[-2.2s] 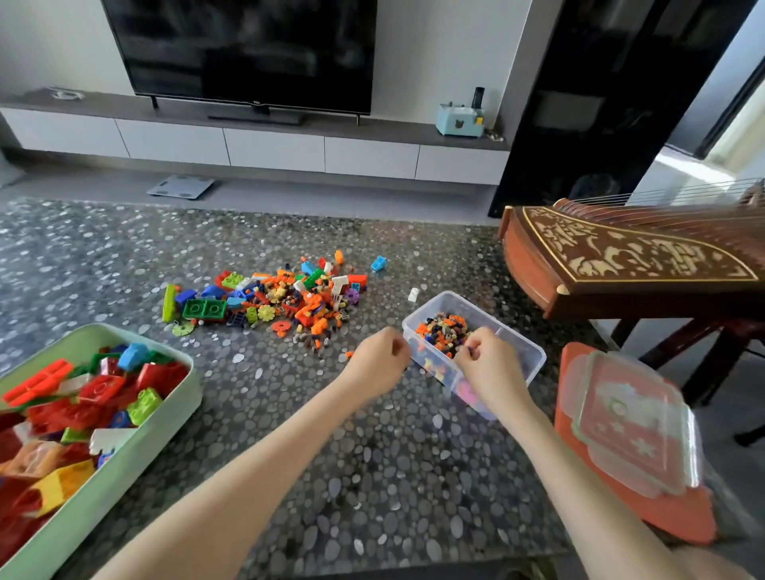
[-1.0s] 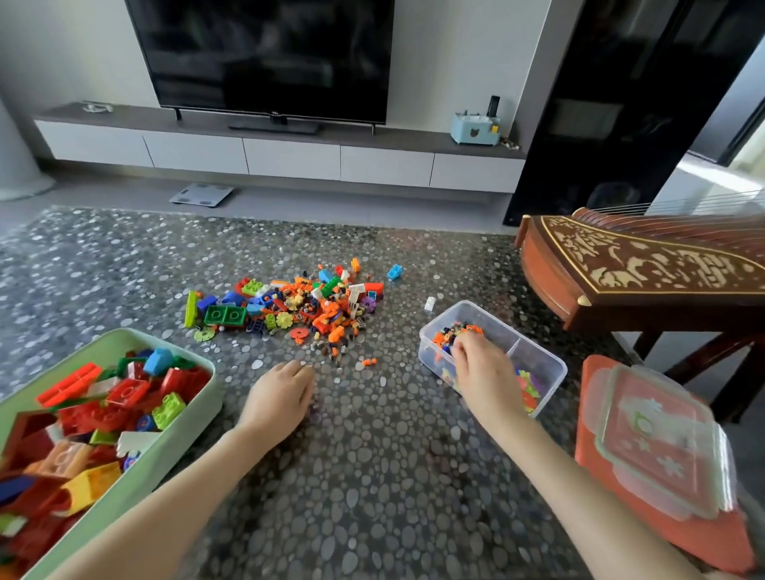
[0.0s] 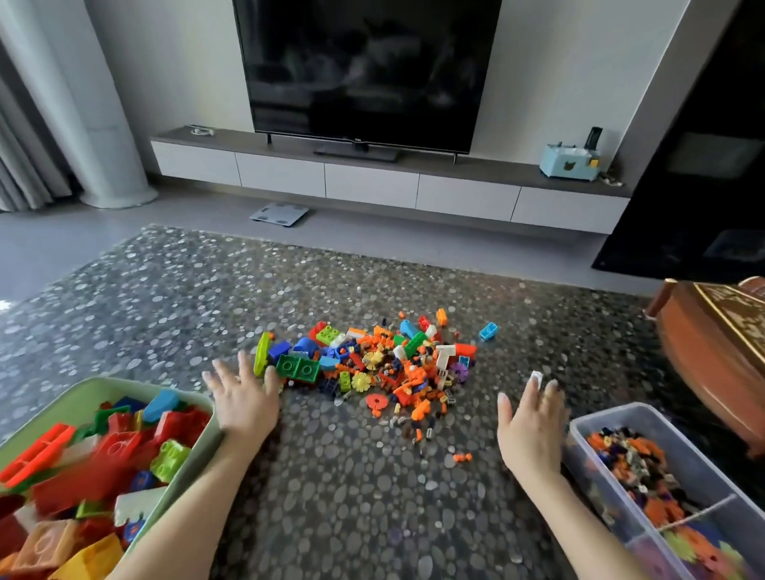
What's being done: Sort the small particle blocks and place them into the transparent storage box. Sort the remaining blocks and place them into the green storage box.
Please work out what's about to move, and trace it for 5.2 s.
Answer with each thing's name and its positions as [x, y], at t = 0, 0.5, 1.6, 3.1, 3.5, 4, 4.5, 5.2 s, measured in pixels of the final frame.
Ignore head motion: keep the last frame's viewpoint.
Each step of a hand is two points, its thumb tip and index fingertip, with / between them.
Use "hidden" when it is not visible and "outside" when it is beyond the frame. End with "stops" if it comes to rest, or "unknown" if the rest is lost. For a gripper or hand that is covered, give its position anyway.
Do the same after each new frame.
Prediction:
pile of mixed colorful blocks: [373, 365] [385, 365] [413, 495] [414, 522] [427, 515] [421, 527] outside outside
red, green and white block stack: [298, 368] [316, 372] [351, 487] [349, 496] [349, 496] [361, 507] [355, 498] [343, 480]
dark blue square block: hidden hidden hidden [388, 468] [388, 468] [388, 468] [388, 468] [410, 455]
red, lime and white block stack: hidden hidden [406, 423] [411, 453] stops
long green studded brick: [415, 343] [415, 343] [456, 491] [469, 562] stops
light blue curved block: hidden hidden [365, 518] [367, 559] stops
green arched block: hidden hidden [442, 474] [452, 524] stops
left hand: [270, 366]/[238, 351] [311, 318]/[312, 304] [392, 386]/[409, 385] [325, 409]/[326, 396] [322, 374]/[309, 354] [377, 417]/[377, 396] [358, 488]/[337, 491] [326, 486]/[337, 492]
right hand: [503, 399]/[537, 383] [482, 318]/[491, 314] [411, 409]/[399, 390] [484, 474]/[468, 451] [486, 412]/[481, 397] [416, 395]/[405, 386] [403, 477]/[399, 437] [412, 460]/[389, 453]

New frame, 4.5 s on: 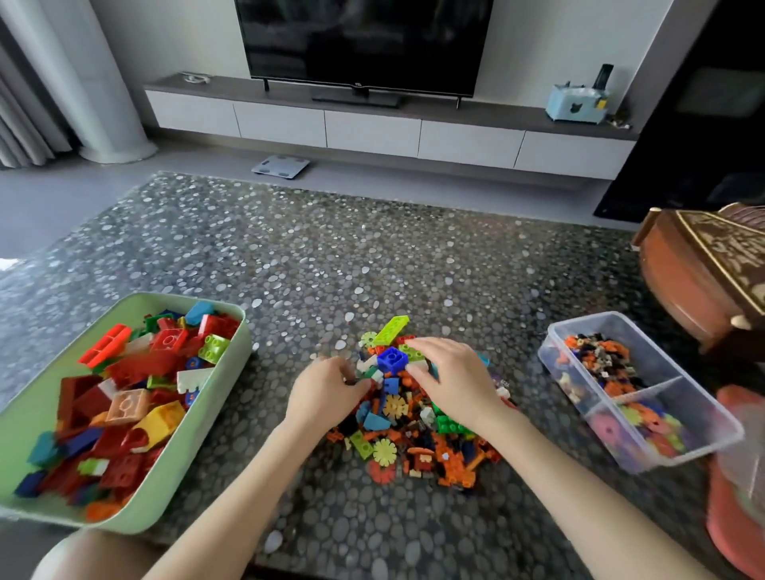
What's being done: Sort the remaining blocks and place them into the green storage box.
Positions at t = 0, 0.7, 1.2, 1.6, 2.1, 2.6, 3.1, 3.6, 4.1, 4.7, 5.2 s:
green storage box: [126, 407] [126, 407] [141, 398] [221, 401] [189, 408] stops
red, green and white block stack: [366, 386] [355, 365] [176, 344] [226, 359] [209, 374] [188, 393] stops
dark blue square block: [392, 360] [411, 345] [361, 376] [310, 407] [228, 458] stops
blue rectangular brick: hidden hidden hidden hidden [395, 380] [458, 333] [450, 344] [442, 352] [434, 360] [315, 381] [265, 446]
red, lime and white block stack: [413, 351] [413, 351] [413, 351] [413, 351] [413, 351] [413, 351] [413, 351] [411, 337] [414, 339] [286, 351] hidden
left hand: [370, 372]/[353, 376] [345, 363]/[353, 367] [164, 331]/[182, 338] [206, 346]/[224, 348] [271, 340]/[289, 336] [368, 358]/[366, 360] [401, 348]/[392, 351] [345, 347]/[344, 338] [264, 348]/[256, 353] [229, 374]/[246, 347] [314, 328]/[329, 320]
right hand: [406, 360]/[403, 333] [414, 347]/[394, 344] [158, 402]/[189, 418] [285, 353]/[300, 371] [397, 379]/[382, 356] [465, 336]/[453, 328] [449, 334]/[445, 336] [410, 344]/[425, 348] [413, 332]/[410, 346] [277, 357]/[278, 378] [411, 337]/[383, 311]

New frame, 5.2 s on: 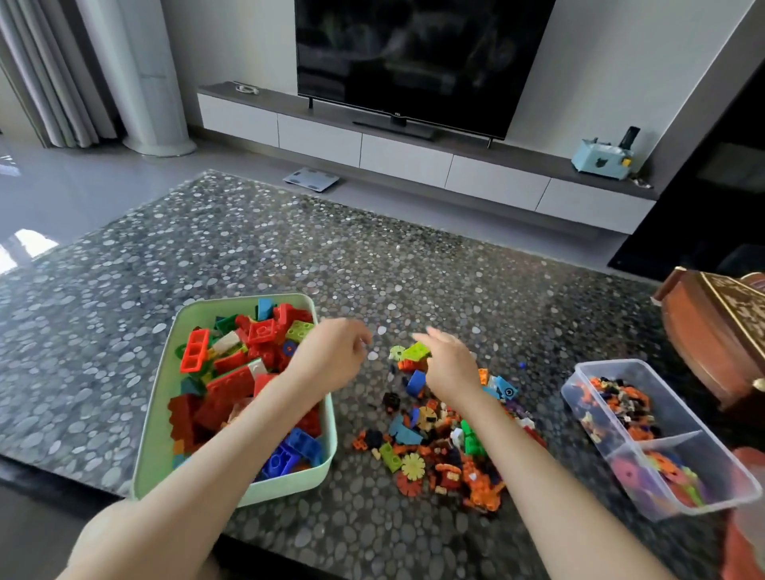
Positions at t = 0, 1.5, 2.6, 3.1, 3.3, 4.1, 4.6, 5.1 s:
long lime green brick: [416, 350] [349, 387] hidden hidden hidden [306, 459] stops
long green studded brick: [471, 440] [471, 440] [471, 440] [471, 440] [471, 440] [471, 440] [491, 420] [331, 382]
light blue curved block: [408, 435] hidden [409, 435] [405, 434] [417, 416] [468, 385] [401, 358] [279, 373]
left hand: [359, 338]/[371, 333] [272, 334]/[305, 324] [401, 424]/[394, 402] [391, 401]/[392, 386] [386, 389]/[396, 383] [490, 393]/[481, 375] [425, 359]/[394, 376] [293, 390]/[283, 379]
right hand: [443, 359]/[416, 330] [311, 353]/[309, 359] [465, 361]/[464, 355] [403, 432]/[410, 412] [417, 414]/[427, 412] [505, 391]/[498, 412] [493, 412]/[507, 439] [325, 390]/[320, 400]

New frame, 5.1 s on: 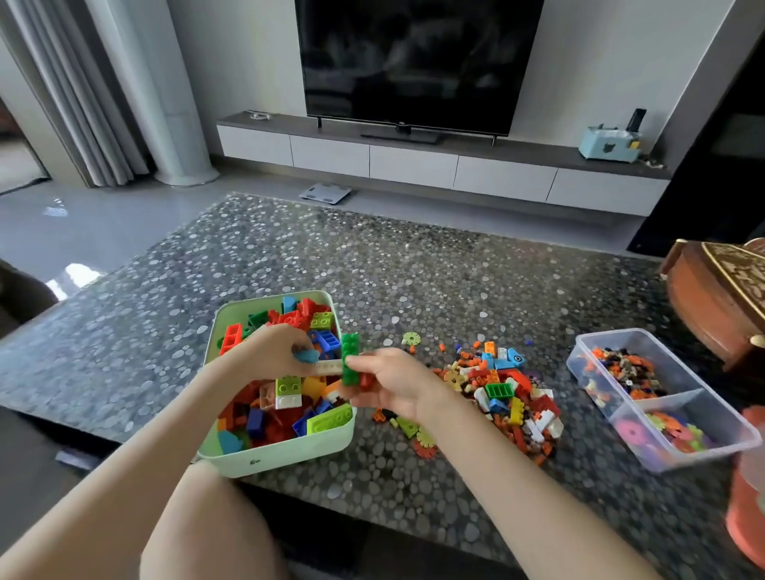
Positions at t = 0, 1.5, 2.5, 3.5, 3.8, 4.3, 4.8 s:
green arched block: [498, 390] [501, 372] [506, 379] [520, 402] [525, 409] [444, 373] [337, 397]
red square block: hidden hidden hidden [480, 387] [486, 385] [420, 360] [283, 391]
left hand: [319, 367]/[310, 359] [427, 379]/[443, 387] [462, 398]/[458, 387] [454, 369]/[435, 375] [447, 363]/[441, 372] [363, 360]/[376, 356] [304, 316]/[308, 328]
right hand: [345, 361]/[341, 369] [480, 400]/[481, 388] [494, 375]/[500, 367] [472, 384]/[494, 403] [490, 384]/[481, 360] [418, 359]/[417, 366] [357, 349]/[346, 356]

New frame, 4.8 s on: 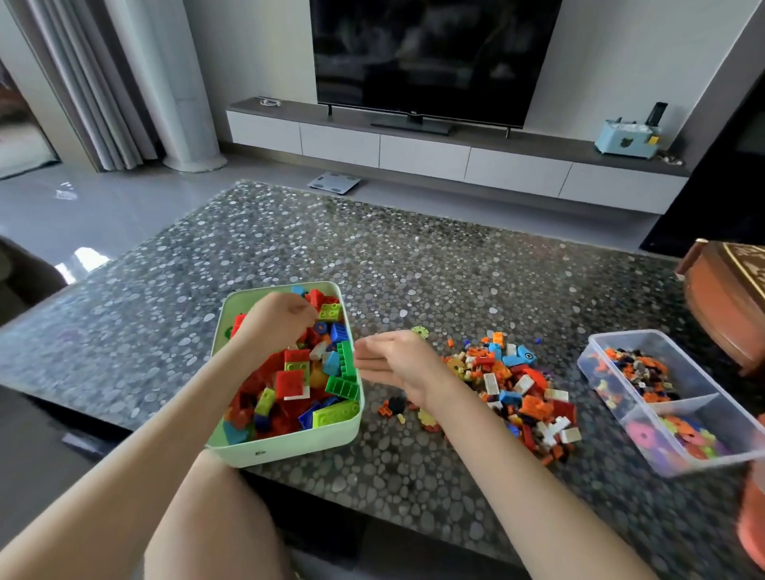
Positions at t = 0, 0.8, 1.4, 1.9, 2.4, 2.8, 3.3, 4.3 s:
left hand: [311, 307]/[315, 320] [458, 383]/[446, 348] [451, 353]/[456, 347] [453, 346]/[462, 341] [501, 380]/[487, 374] [504, 382]/[492, 383] [441, 330]/[445, 345] [478, 383]/[483, 366]
right hand: [364, 343]/[352, 350] [506, 413]/[505, 389] [510, 366]/[509, 359] [478, 358]/[474, 353] [517, 379]/[519, 370] [551, 361]/[540, 367] [488, 348]/[484, 356] [532, 386]/[527, 368]

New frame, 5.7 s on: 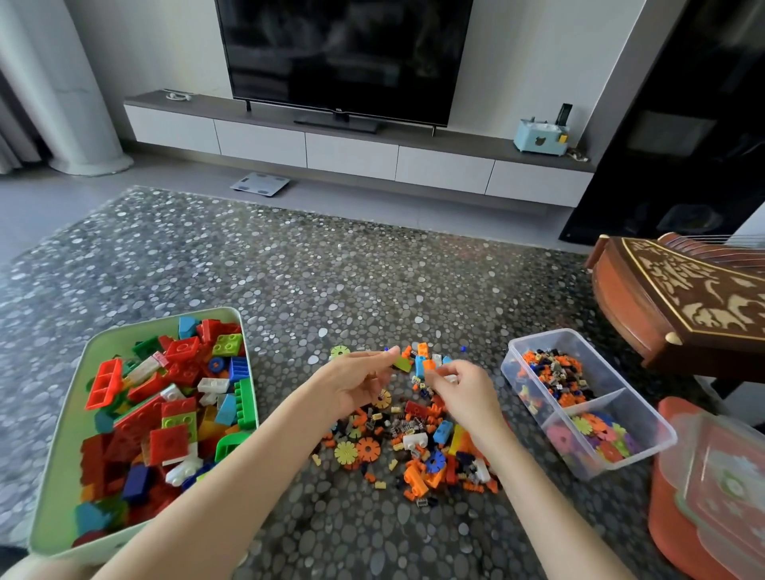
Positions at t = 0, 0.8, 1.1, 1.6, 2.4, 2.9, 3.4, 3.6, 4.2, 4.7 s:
small lime green brick: [402, 364] [333, 362] [210, 392] stops
yellow brick: [458, 439] [458, 439] [458, 439] [458, 439] [458, 439] [458, 439] [462, 421] [476, 418] [486, 411] [436, 413]
left hand: [404, 353]/[398, 360] [347, 378]/[331, 349] [197, 391]/[210, 353] [283, 359]/[311, 353] [425, 439]/[423, 435] [412, 404]/[423, 404] [441, 471]/[445, 438] [452, 480]/[452, 441] [440, 396]/[448, 417] [388, 380]/[405, 411]
right hand: [426, 363]/[432, 375] [380, 370]/[386, 367] [248, 371]/[239, 372] [415, 390]/[409, 390] [478, 412]/[483, 424] [464, 401]/[477, 411] [442, 429]/[463, 408] [462, 407]/[480, 423] [485, 414]/[467, 402] [401, 386]/[403, 390]

